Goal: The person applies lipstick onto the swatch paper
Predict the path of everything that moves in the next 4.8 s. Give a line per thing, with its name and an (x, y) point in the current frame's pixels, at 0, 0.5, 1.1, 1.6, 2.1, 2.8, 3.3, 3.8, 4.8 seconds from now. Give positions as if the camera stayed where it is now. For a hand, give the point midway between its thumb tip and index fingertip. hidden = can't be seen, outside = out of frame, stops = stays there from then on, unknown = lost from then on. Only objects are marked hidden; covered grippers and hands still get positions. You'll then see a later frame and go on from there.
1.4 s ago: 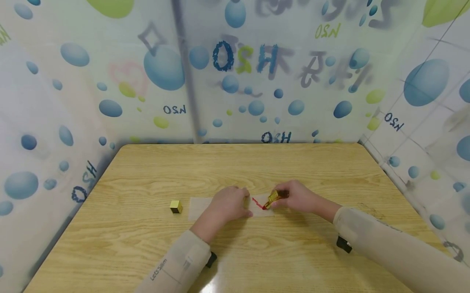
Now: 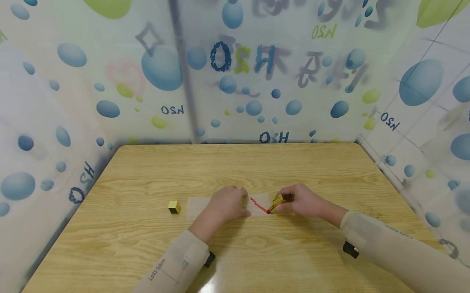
red lipstick in gold tube: (278, 201) (279, 201) (281, 200) (276, 185) (260, 180) (248, 179) (237, 184) (232, 185) (235, 187)
right hand: (271, 205) (272, 205) (274, 204) (270, 189) (253, 186) (240, 183) (230, 189) (226, 191) (229, 193)

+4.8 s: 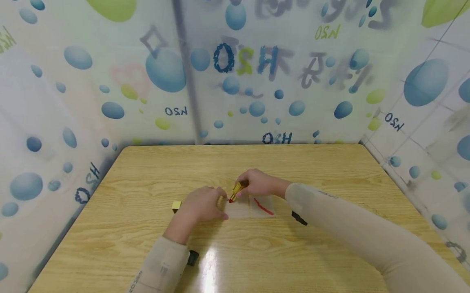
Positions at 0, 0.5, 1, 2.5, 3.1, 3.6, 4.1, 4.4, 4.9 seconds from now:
red lipstick in gold tube: (238, 188) (239, 190) (240, 190) (246, 194) (247, 195) (248, 196) (250, 197) (252, 197) (254, 199)
right hand: (232, 194) (234, 195) (234, 195) (240, 200) (241, 202) (243, 203) (245, 204) stops

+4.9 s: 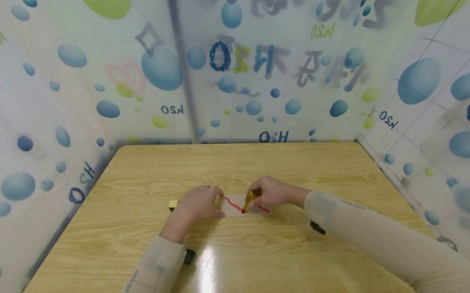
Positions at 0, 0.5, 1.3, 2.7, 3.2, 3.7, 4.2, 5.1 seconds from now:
red lipstick in gold tube: (250, 198) (251, 198) (256, 183) (248, 173) (233, 171) (222, 173) (215, 176) (210, 184)
left hand: (220, 207) (220, 207) (218, 203) (205, 207) (197, 205) stops
right hand: (245, 204) (246, 203) (250, 190) (241, 178) (226, 178) (215, 179) (210, 182) (205, 190)

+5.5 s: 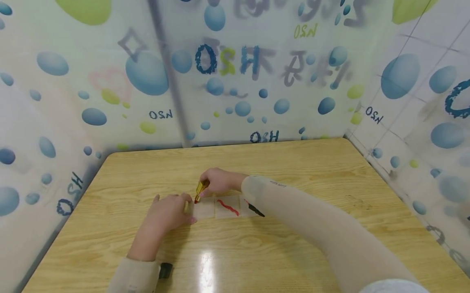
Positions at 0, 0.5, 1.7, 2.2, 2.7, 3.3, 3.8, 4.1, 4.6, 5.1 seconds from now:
red lipstick in gold tube: (201, 188) (201, 188) (206, 190) (207, 193) (209, 195) (213, 197) (216, 198) (217, 199) (217, 192) (221, 178)
right hand: (196, 193) (197, 193) (200, 197) (202, 198) (204, 201) (207, 204) (210, 205) (212, 206) (212, 200) (213, 184)

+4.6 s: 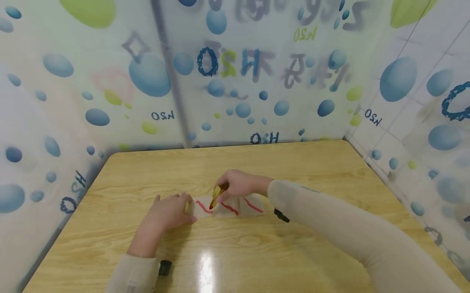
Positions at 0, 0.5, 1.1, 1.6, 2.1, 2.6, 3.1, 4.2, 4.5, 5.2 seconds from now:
red lipstick in gold tube: (217, 192) (221, 178) (227, 166) (244, 176) (247, 185) (240, 193) (241, 198) (246, 202) stops
left hand: (190, 211) (187, 205) (211, 188) (222, 184) (238, 187) (235, 186) (234, 188) (240, 191) stops
right hand: (213, 200) (214, 184) (222, 172) (238, 179) (241, 186) (232, 198) (232, 205) (237, 208) (239, 209) (239, 211)

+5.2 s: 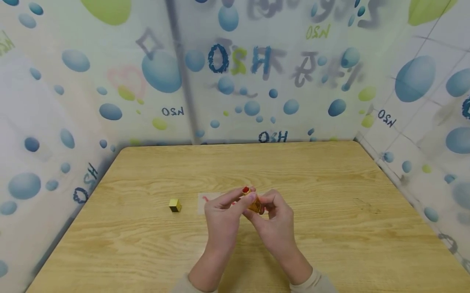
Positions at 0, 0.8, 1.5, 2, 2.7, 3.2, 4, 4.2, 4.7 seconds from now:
red lipstick in gold tube: (254, 203) (255, 202) (249, 199) (251, 199) (249, 196) (252, 195) stops
left hand: (249, 191) (250, 192) (242, 186) (241, 187) (241, 185) (246, 185) (175, 182) (173, 195) (174, 204)

